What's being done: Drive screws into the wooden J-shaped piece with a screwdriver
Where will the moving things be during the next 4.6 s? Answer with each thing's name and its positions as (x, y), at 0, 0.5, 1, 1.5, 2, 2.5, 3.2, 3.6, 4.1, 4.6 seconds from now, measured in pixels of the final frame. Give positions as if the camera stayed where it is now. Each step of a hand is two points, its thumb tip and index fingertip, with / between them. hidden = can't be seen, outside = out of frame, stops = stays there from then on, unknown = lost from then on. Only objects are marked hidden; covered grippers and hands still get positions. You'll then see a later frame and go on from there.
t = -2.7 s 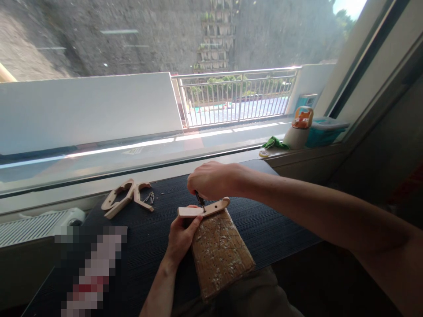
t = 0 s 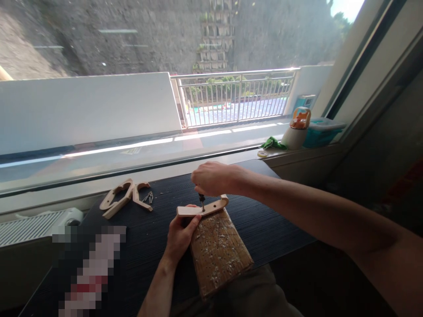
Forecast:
right hand: (200, 190)/(201, 189) (202, 197)/(200, 200) (204, 194)/(199, 195) (199, 189)/(203, 190) (202, 196)/(201, 198) (201, 194)/(199, 194) (200, 193)/(199, 194) (201, 193)/(200, 196) (202, 194)/(196, 195) (200, 189)/(200, 189)

